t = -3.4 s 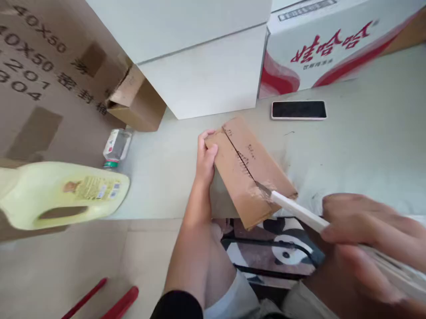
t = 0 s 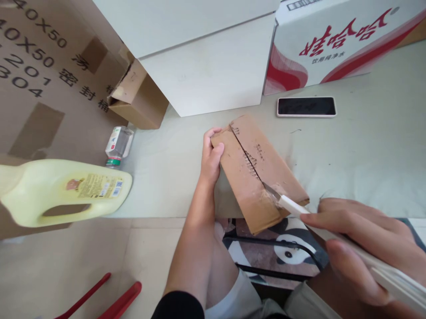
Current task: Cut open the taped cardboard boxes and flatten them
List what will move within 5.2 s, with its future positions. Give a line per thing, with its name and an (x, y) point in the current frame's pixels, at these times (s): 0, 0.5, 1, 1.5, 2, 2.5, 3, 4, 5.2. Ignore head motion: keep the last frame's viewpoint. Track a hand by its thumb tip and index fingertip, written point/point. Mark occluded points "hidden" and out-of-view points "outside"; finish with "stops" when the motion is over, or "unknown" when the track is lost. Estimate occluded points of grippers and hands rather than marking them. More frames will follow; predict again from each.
white utility knife: (343, 245) (347, 246) (355, 230) (349, 239) (347, 245) (344, 247) (336, 248) (338, 249) (335, 241)
right hand: (315, 229)/(297, 228) (323, 221)/(299, 221) (356, 237)/(342, 235) (345, 236)/(328, 236) (321, 250)/(320, 247) (327, 234)/(319, 240) (318, 236)/(316, 247) (319, 235)/(314, 245) (322, 233)/(312, 238)

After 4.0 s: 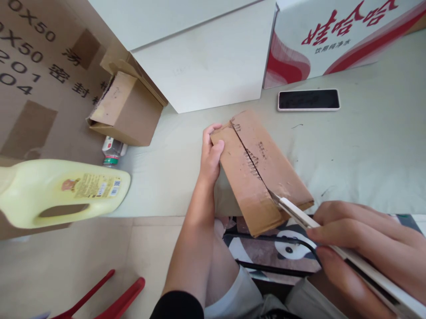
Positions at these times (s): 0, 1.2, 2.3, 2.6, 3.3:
white utility knife: (343, 252) (340, 243) (336, 236) (335, 233) (326, 228)
right hand: (322, 236)/(317, 247) (326, 234)/(315, 239) (320, 229)/(312, 235) (320, 228)/(310, 233) (317, 229)/(306, 233)

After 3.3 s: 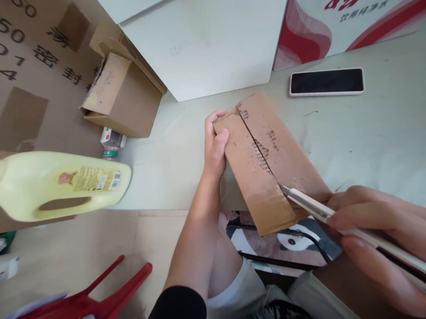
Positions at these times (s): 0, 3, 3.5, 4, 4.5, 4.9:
white utility knife: (353, 232) hidden (348, 220) (356, 224) (363, 227) (362, 227)

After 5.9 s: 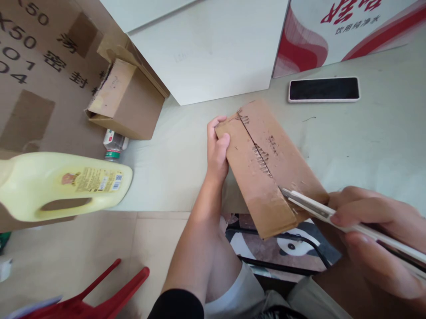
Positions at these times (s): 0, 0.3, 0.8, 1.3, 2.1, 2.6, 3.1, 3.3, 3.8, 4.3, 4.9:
right hand: (338, 221)/(334, 229) (337, 217)/(329, 220) (341, 227)/(329, 230) (343, 226)/(333, 231) (341, 225)/(331, 230) (340, 226)/(332, 232) (320, 246)/(333, 234) (328, 245)/(333, 234) (320, 244)/(331, 238) (341, 225)/(332, 232) (348, 229)/(335, 232)

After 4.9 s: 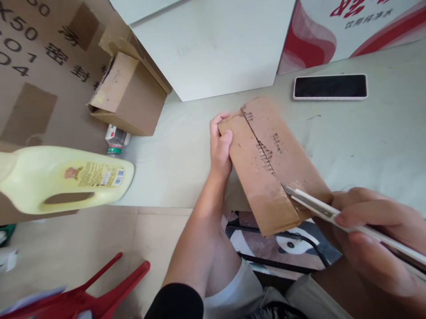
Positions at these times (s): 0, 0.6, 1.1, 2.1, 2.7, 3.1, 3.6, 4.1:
right hand: (352, 227)/(339, 230) (352, 224)/(343, 228) (344, 227)/(336, 229) (342, 224)/(336, 228) (348, 222)/(336, 227) (341, 224)/(337, 227) (353, 228)/(344, 231) (343, 224)/(337, 228)

